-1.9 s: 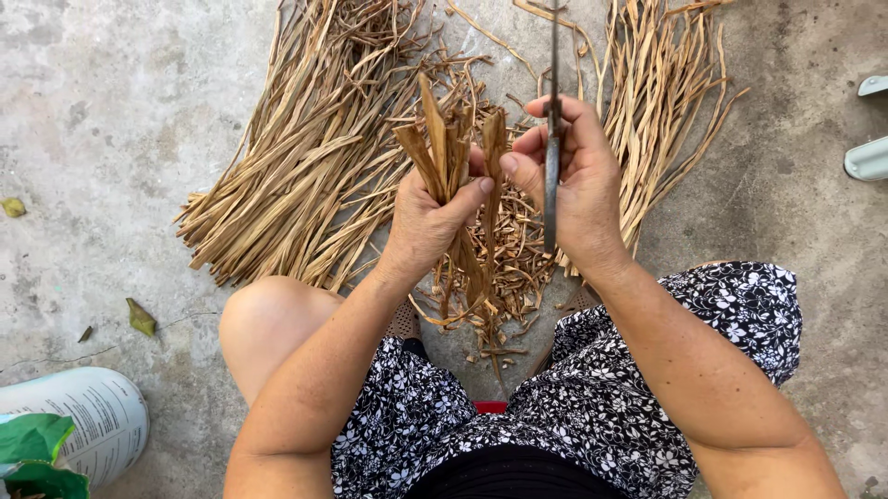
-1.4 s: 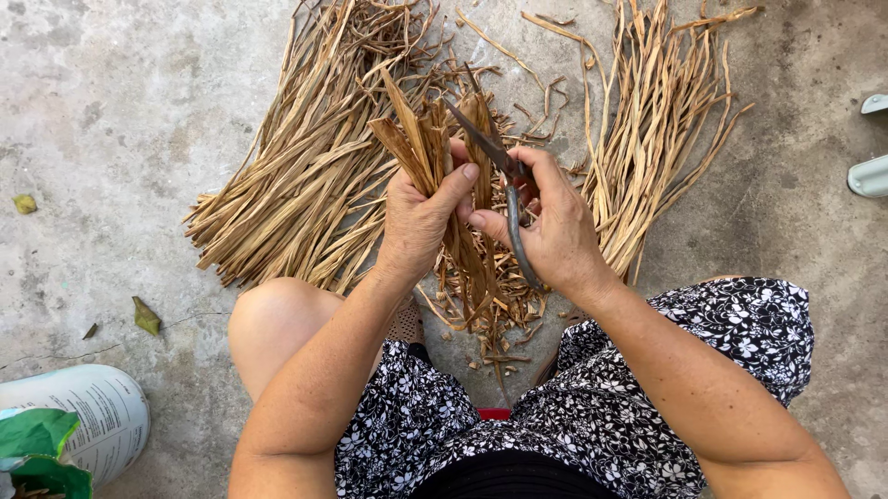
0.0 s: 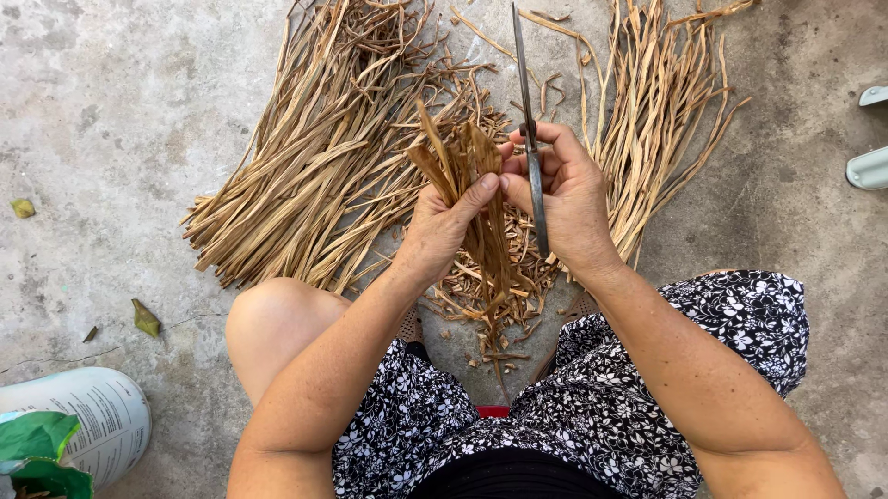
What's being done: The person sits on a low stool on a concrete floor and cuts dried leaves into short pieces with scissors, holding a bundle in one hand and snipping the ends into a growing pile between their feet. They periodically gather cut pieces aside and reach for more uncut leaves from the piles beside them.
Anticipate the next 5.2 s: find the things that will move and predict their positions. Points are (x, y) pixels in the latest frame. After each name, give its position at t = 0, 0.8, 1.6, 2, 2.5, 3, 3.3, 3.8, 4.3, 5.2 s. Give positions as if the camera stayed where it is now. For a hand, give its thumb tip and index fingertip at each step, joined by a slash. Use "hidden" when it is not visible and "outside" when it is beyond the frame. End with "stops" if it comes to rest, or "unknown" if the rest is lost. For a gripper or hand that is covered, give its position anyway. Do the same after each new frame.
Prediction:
large metal scissors: (530, 136) (419, 191) (453, 225) (352, 254) (326, 294) (309, 321) (281, 340) (265, 378) (327, 351) (274, 344)
bundle of dried leaves: (472, 201) (292, 224) (333, 243) (331, 276) (311, 300) (299, 326) (273, 344) (265, 378) (310, 339) (243, 321)
left hand: (487, 181)/(502, 157) (298, 206)/(313, 209) (343, 236)/(352, 235) (337, 274)/(351, 269) (322, 301)/(324, 299) (307, 327)/(309, 325) (284, 343)/(278, 330) (277, 375)/(255, 360) (287, 349)/(274, 333) (228, 302)/(234, 299)
right hand: (501, 179)/(516, 135) (399, 208)/(404, 191) (439, 232)/(445, 222) (340, 266)/(343, 252) (328, 309)/(327, 289) (305, 334)/(307, 318) (275, 357)/(282, 335) (258, 385)/(261, 373) (317, 341)/(324, 335) (276, 352)/(272, 344)

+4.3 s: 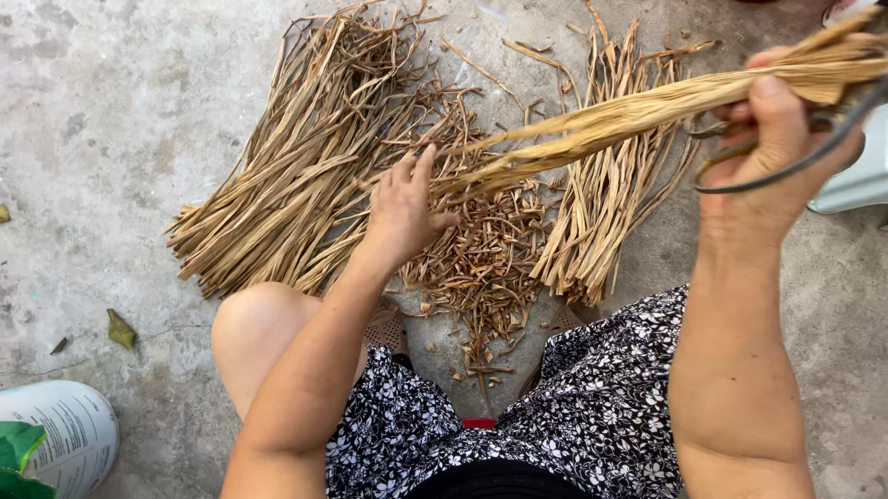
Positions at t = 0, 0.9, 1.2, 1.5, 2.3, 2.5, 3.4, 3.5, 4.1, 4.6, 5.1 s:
large metal scissors: (839, 118) (376, 227) (351, 148) (368, 30) outside outside outside outside outside outside outside
bundle of dried leaves: (645, 111) (280, 130) outside outside outside outside outside outside outside outside outside
left hand: (468, 202)/(437, 107) (232, 50)/(250, 49) outside outside outside outside outside outside outside outside outside
right hand: (772, 62)/(821, 22) (380, 251)/(368, 226) (360, 158)/(352, 153) (381, 36)/(356, 34) outside outside outside outside outside outside outside

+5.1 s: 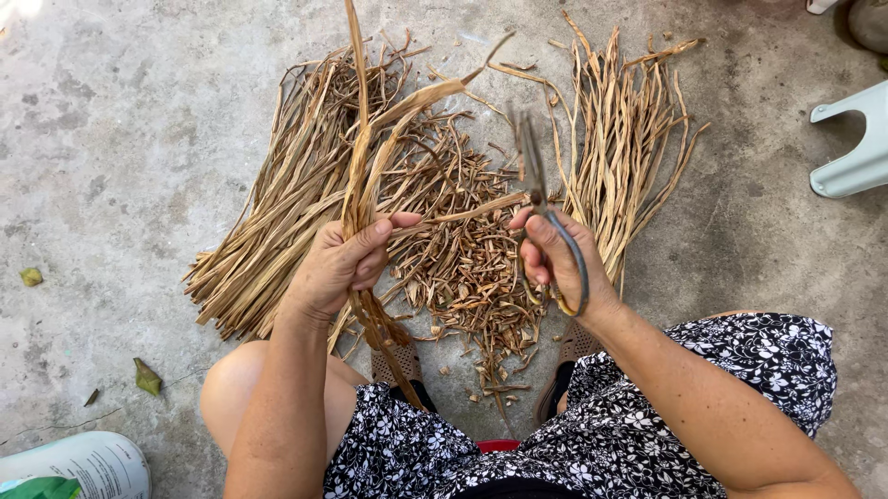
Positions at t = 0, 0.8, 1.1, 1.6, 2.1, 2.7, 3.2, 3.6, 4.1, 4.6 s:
large metal scissors: (538, 202) (583, 160) (589, 159) (474, 202) (515, 117) (556, 101) (518, 100) (519, 100) (416, 198) outside
bundle of dried leaves: (358, 229) (399, 234) (371, 226) (341, 226) (269, 196) (233, 194) (221, 208) (183, 204) (277, 105) (525, 55)
left hand: (387, 223)/(410, 221) (428, 251)/(451, 256) (396, 230)/(421, 231) (365, 243)/(398, 251) (299, 203)/(339, 211) (266, 207)/(307, 210) (259, 237)/(299, 240) (210, 200)/(256, 194) (263, 46)/(315, 67) (540, 154)/(547, 102)
right hand: (536, 222)/(517, 231) (575, 178)/(560, 186) (572, 180)/(561, 181) (492, 208)/(456, 229) (501, 136)/(494, 136) (524, 119)/(534, 106) (501, 128)/(499, 134) (508, 118)/(493, 135) (382, 255)/(401, 163) outside

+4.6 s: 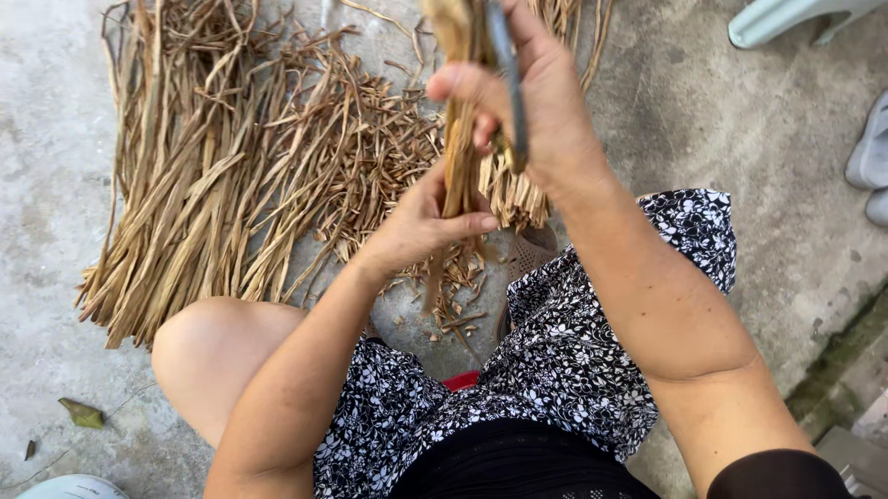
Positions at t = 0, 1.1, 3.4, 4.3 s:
large metal scissors: (502, 49) outside (718, 161) (660, 187)
bundle of dried leaves: hidden hidden (392, 261) (357, 339)
right hand: (446, 79)/(458, 28) outside (689, 119)/(682, 116) (631, 216)/(643, 188)

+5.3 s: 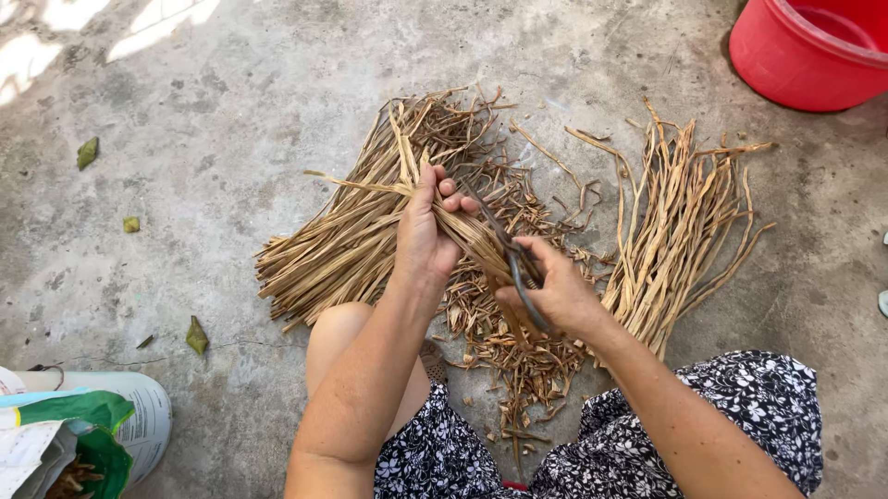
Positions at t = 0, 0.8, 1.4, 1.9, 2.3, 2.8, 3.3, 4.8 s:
large metal scissors: (509, 247) (572, 234) (521, 247) (557, 216) (567, 229) (545, 239) (554, 242) (539, 251)
bundle of dried leaves: (465, 229) (544, 260) (504, 279) (469, 231) (428, 216) (436, 228) (430, 239) (460, 261)
left hand: (420, 162)/(437, 171) (508, 307)/(540, 243) (499, 286)/(512, 234) (477, 249)/(481, 242) (444, 220)/(451, 215) (445, 224)/(466, 217) (453, 240)/(458, 231) (475, 261)/(480, 239)
right hand: (495, 299)/(509, 252) (550, 249)/(535, 248) (520, 252)/(501, 258) (547, 226)/(534, 218) (542, 278)/(551, 217) (530, 286)/(532, 237) (533, 279)/(540, 249) (512, 291)/(534, 247)

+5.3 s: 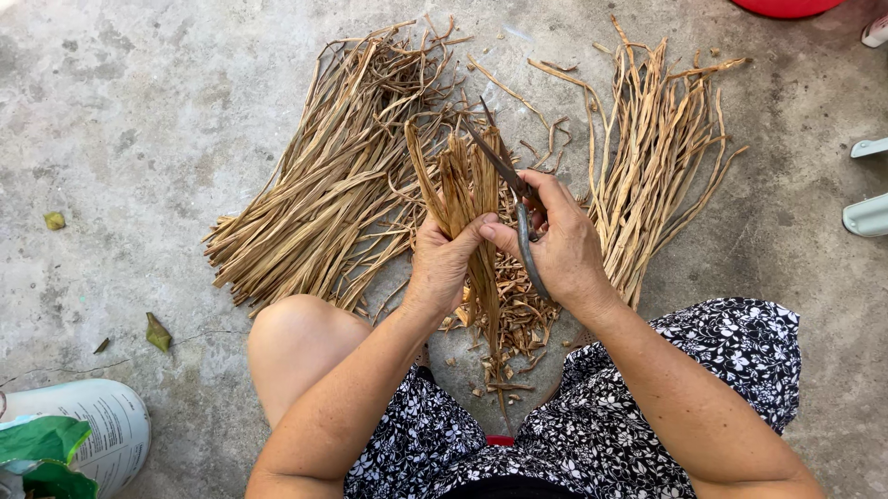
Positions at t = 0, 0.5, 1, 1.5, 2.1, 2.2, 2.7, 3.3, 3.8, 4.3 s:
large metal scissors: (518, 187) (510, 190) (518, 193) (545, 199) (575, 169) (581, 170) (573, 197) (554, 211) (595, 180) (595, 164)
bundle of dried leaves: (469, 222) (469, 223) (472, 223) (483, 230) (496, 233) (495, 234) (447, 215) (447, 217) (493, 227) (506, 232)
left hand: (484, 217)/(479, 199) (486, 218)/(483, 201) (489, 222)/(494, 201) (504, 226)/(510, 192) (509, 229)/(515, 219) (506, 233)/(511, 221) (464, 209)/(459, 194) (465, 213)/(461, 195) (519, 242)/(519, 206) (522, 255)/(522, 205)
right hand: (481, 233)/(522, 175) (474, 236)/(513, 181) (491, 223)/(506, 191) (507, 232)/(525, 187) (533, 209)/(552, 169) (535, 206)/(555, 166) (546, 237)/(549, 194) (539, 251)/(540, 222) (546, 221)/(567, 178) (542, 202)/(565, 161)

